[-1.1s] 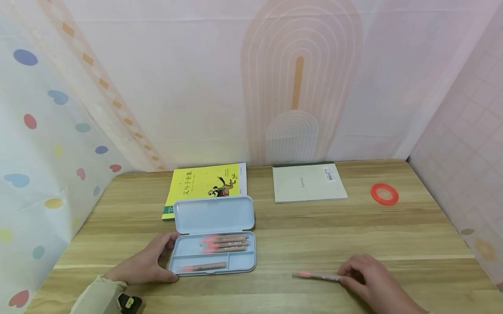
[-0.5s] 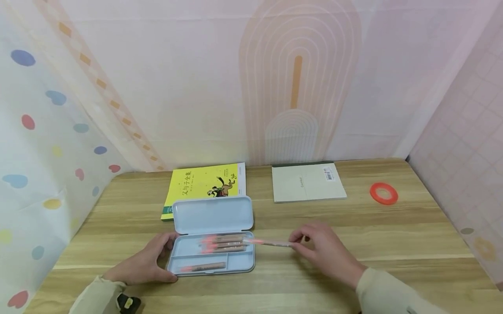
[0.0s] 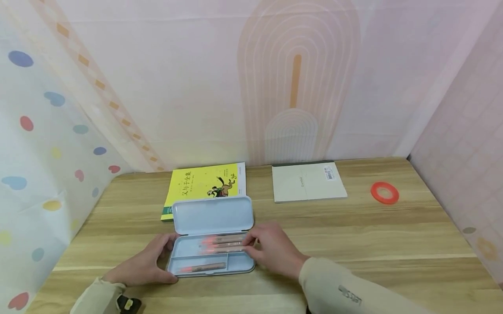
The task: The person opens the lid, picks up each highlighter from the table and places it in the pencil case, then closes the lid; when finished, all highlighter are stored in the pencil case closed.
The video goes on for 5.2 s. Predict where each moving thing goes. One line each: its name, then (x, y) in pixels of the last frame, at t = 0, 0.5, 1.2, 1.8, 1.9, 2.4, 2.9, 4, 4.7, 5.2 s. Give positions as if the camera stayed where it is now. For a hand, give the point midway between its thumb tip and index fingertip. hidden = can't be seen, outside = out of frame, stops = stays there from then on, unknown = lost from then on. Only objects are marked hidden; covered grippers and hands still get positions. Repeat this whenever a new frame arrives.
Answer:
pink-capped highlighter: (223, 249) (204, 262) (204, 262) (205, 261) (205, 261) (205, 261) (205, 261) hidden hidden hidden
right hand: (233, 247) (208, 255) (208, 252) (220, 213) (225, 203) (233, 197) (231, 205) (228, 242) (229, 245) unknown

